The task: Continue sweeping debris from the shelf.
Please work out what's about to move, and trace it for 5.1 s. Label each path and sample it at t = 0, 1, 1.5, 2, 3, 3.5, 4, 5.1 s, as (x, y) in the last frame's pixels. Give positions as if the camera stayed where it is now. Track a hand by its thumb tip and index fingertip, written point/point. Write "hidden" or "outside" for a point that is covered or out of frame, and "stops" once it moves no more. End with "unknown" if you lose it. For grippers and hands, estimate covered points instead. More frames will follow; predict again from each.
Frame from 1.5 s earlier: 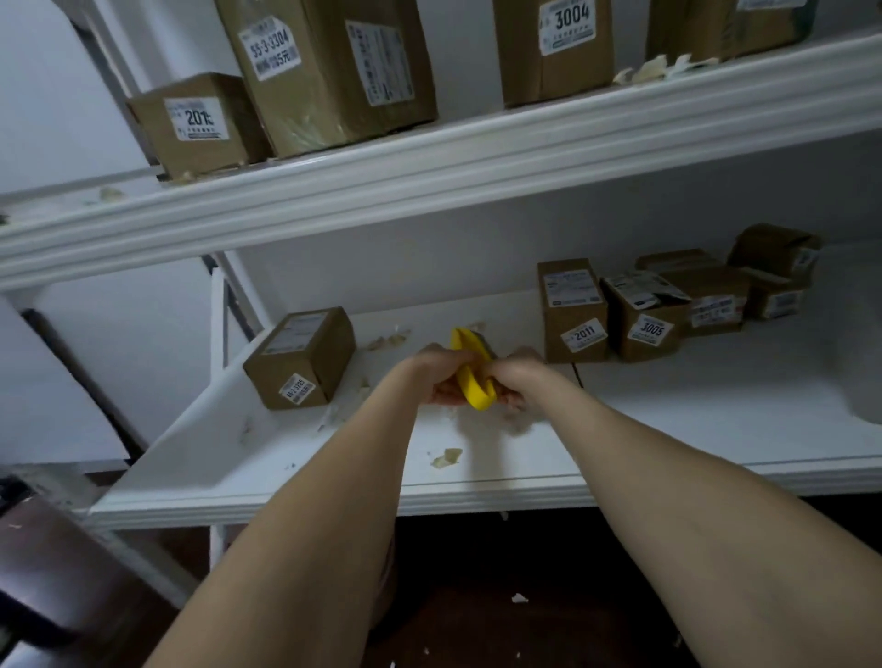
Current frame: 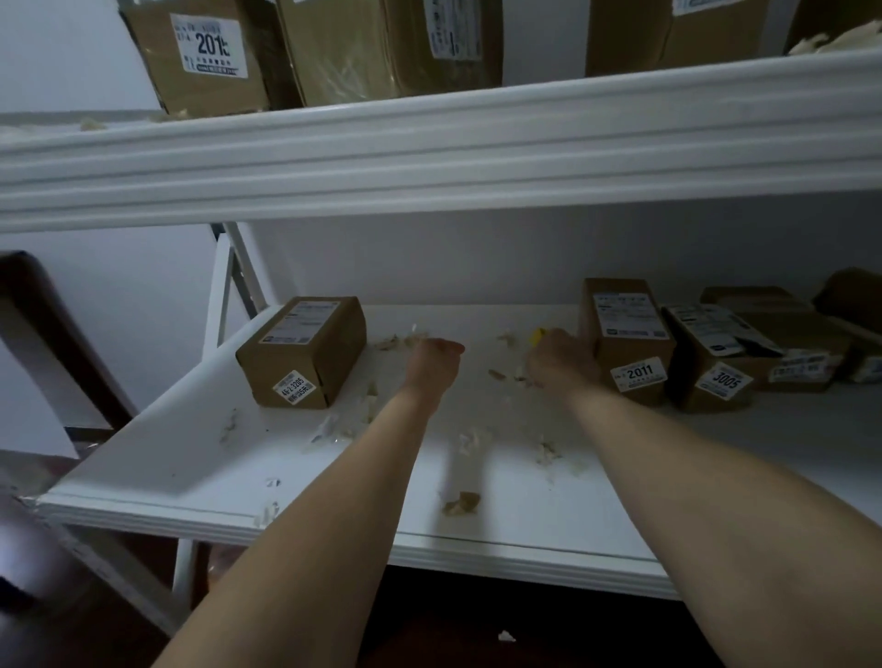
yellow scrub brush: (540, 340) (503, 328) (521, 333) (500, 391) (571, 401) (574, 394) (561, 389) (530, 362)
left hand: (452, 356)/(461, 351) (438, 355)/(447, 346) (440, 377)/(434, 368) (462, 381)/(466, 385) (481, 403)/(492, 416) (464, 391)/(467, 393) (463, 385)/(470, 390) (518, 361)/(537, 352)
right hand: (542, 353)/(545, 357) (494, 320)/(512, 329) (532, 342)/(539, 351) (492, 379)/(500, 405) (575, 425)/(562, 434) (576, 409)/(562, 418) (560, 385)/(556, 411) (518, 369)/(512, 360)

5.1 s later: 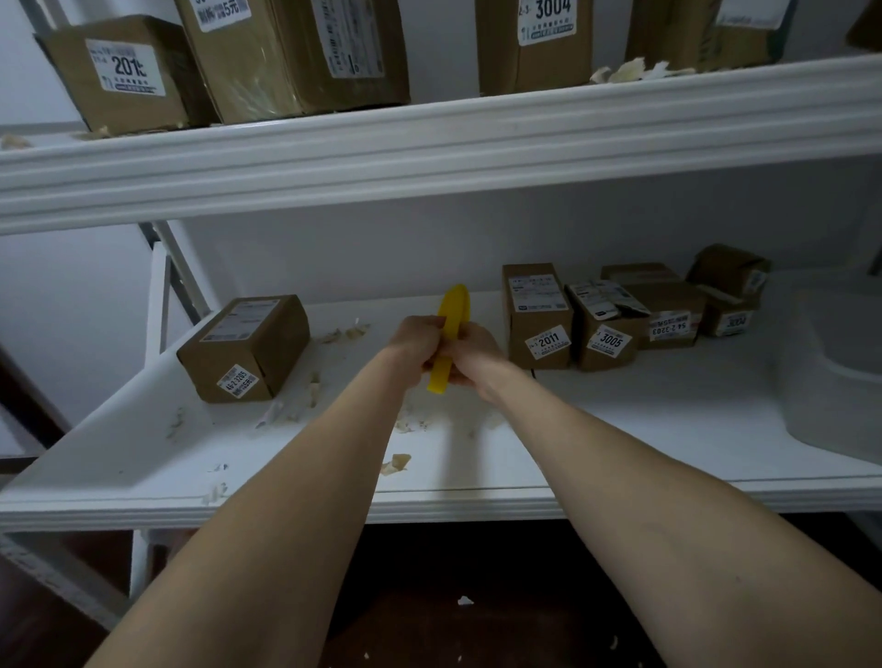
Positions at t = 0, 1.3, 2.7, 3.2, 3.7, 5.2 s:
yellow scrub brush: (448, 337) (429, 381) (464, 371) (461, 371) (460, 371) (363, 367)
left hand: (437, 336)/(455, 328) (403, 369)/(413, 375) (448, 357)/(455, 361) (443, 365)/(446, 366) (442, 364)/(447, 367) (333, 352)/(343, 357)
right hand: (436, 343)/(433, 337) (421, 368)/(423, 384) (494, 421)/(497, 410) (494, 423)/(499, 411) (510, 416)/(505, 402) (386, 418)/(395, 409)

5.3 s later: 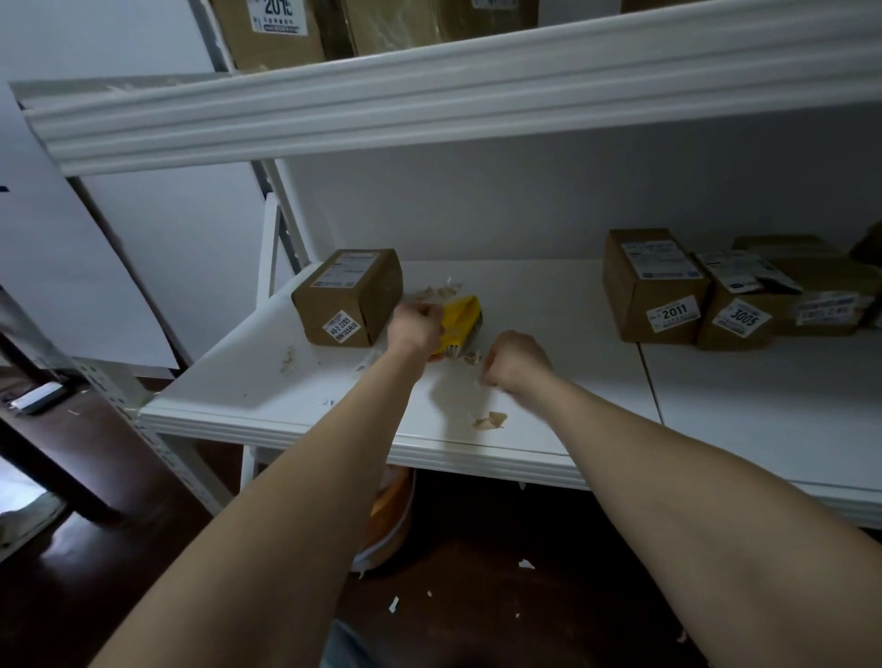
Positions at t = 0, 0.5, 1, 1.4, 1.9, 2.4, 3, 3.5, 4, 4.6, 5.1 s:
yellow scrub brush: (459, 325) (471, 322) (621, 387) (530, 362) (523, 361) (520, 350) stops
small cardboard box labeled 46-2-3205: (347, 296) (347, 296) (347, 296) (347, 296) (347, 296) (347, 296) (347, 296) (351, 293) (440, 226) (570, 269) (570, 274)
left hand: (435, 307)/(443, 313) (441, 303)/(452, 310) (604, 365)/(607, 378) (520, 346)/(516, 345) (508, 347)/(517, 361) (513, 352)/(529, 343) (413, 288)/(418, 289) (310, 285)/(288, 288) (420, 223)/(403, 223) (561, 255)/(549, 263) (545, 271)/(531, 279)
right hand: (477, 380)/(491, 371) (516, 341)/(513, 344) (656, 301)/(657, 332) (608, 318)/(616, 340) (550, 330)/(552, 359) (501, 339)/(508, 350) (453, 279)/(465, 285) (358, 284)/(367, 298) (455, 221)/(464, 224) (580, 250)/(579, 256) (558, 268)/(562, 288)

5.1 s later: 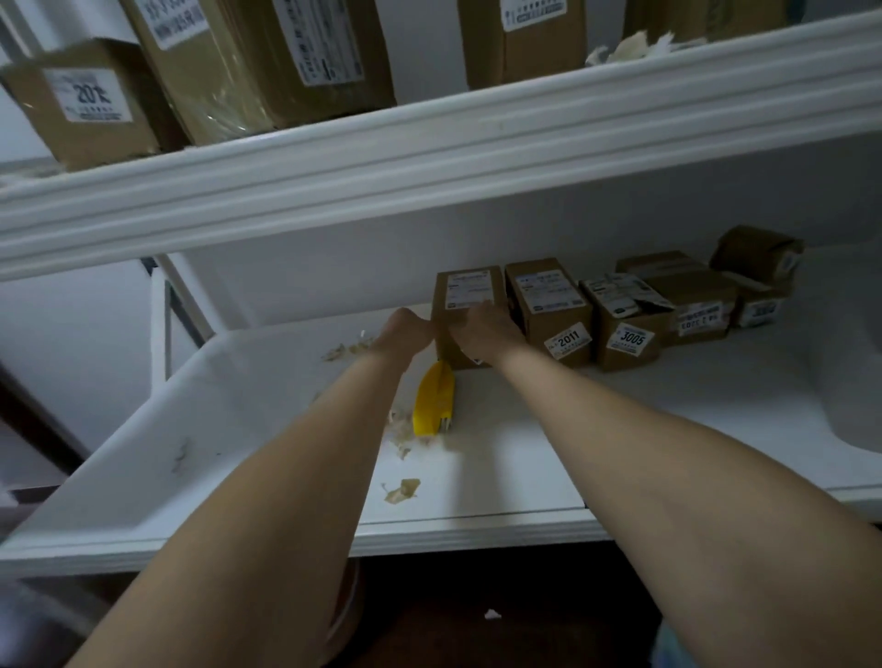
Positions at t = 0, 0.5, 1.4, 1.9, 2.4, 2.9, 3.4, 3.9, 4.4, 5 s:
yellow scrub brush: (434, 398) (436, 397) (320, 372) (180, 416) (233, 424) (159, 449) (178, 414) (259, 418) (248, 426) (145, 514)
tan and white debris scraps: (400, 430) (400, 430) (400, 430) (400, 430) (400, 430) (400, 430) (400, 430) (267, 440) (290, 443) (290, 443)
left hand: (439, 321)/(428, 331) (428, 370)/(419, 390) (316, 348)/(308, 366) (148, 404)/(157, 415) (219, 405)/(219, 416) (143, 429)/(135, 446) (173, 400)/(179, 428) (255, 400)/(252, 414) (239, 413)/(234, 421) (129, 478)/(129, 482)
right hand: (450, 318)/(460, 336) (451, 365)/(466, 382) (348, 368)/(354, 380) (280, 392)/(278, 403) (295, 395)/(297, 406) (287, 390)/(288, 401) (295, 385)/(290, 395) (303, 388)/(301, 401) (313, 392)/(314, 399) (270, 402)/(274, 409)

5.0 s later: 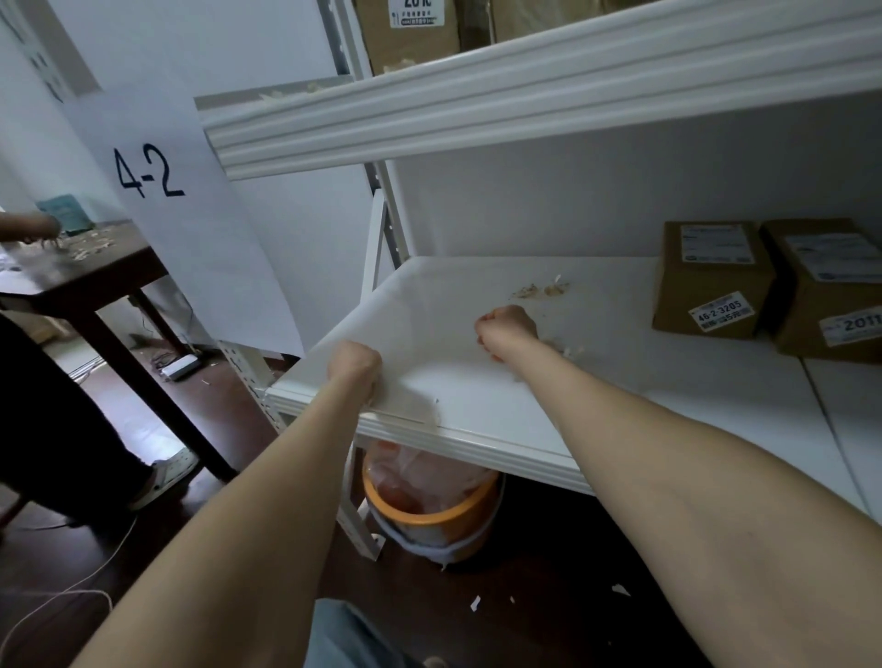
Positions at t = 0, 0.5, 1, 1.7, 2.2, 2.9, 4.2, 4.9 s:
yellow scrub brush: (372, 391) (511, 332) (526, 328) (493, 288) (527, 285) (553, 281) (516, 290) (542, 291)
left hand: (368, 358)/(363, 363) (509, 309)/(513, 339) (518, 313)/(528, 319) (497, 264)/(485, 289) (526, 273)/(526, 271) (547, 268)/(548, 278) (506, 274)/(515, 284) (529, 280)/(541, 284)
right hand: (480, 323)/(478, 330) (544, 302)/(543, 311) (574, 319)/(575, 328) (587, 309)/(588, 323) (583, 314)/(584, 319) (586, 301)/(600, 319) (619, 288)/(618, 295) (658, 296)/(651, 308)

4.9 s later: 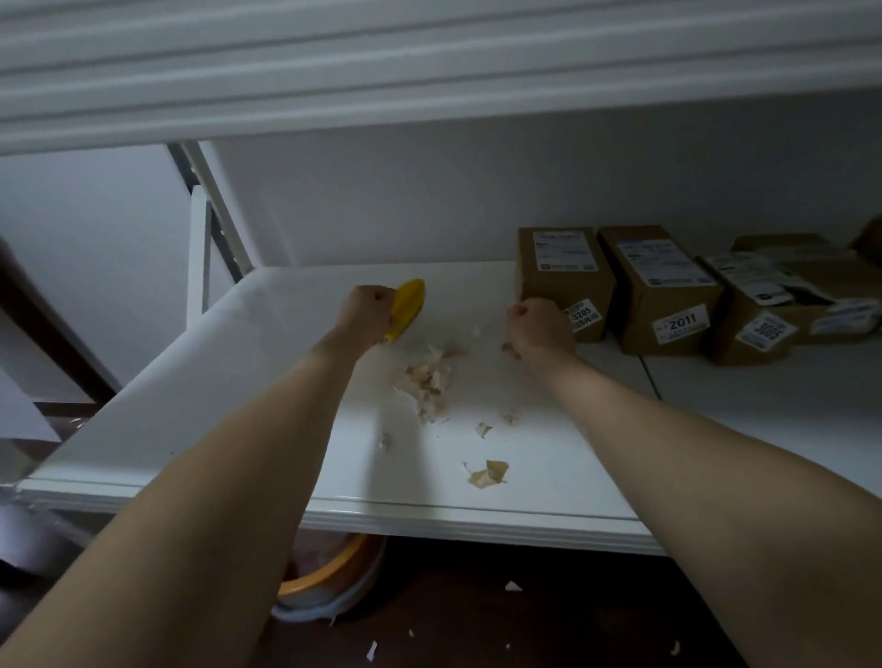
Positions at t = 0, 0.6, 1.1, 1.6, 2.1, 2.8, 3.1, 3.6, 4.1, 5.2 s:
yellow scrub brush: (404, 309) (380, 324) (421, 356) (423, 375) (403, 395) (360, 397) (405, 385) (257, 418) (407, 397) (453, 331)
tan and white debris scraps: (429, 384) (429, 384) (444, 394) (438, 399) (446, 406) (453, 404) (457, 409) (481, 390) (473, 428) (473, 386)
left hand: (388, 297)/(402, 301) (369, 313)/(375, 331) (401, 338)/(417, 343) (401, 359)/(413, 370) (389, 375)/(393, 395) (353, 409)/(354, 424) (390, 381)/(412, 386) (247, 415)/(239, 429) (415, 410)/(414, 425) (439, 315)/(446, 322)
right hand: (519, 306)/(514, 318) (498, 328)/(498, 343) (477, 333)/(485, 341) (460, 334)/(470, 347) (456, 336)/(465, 349) (462, 341)/(468, 360) (457, 338)/(456, 354) (378, 377)/(376, 394) (434, 364)/(427, 376) (537, 335)/(539, 344)

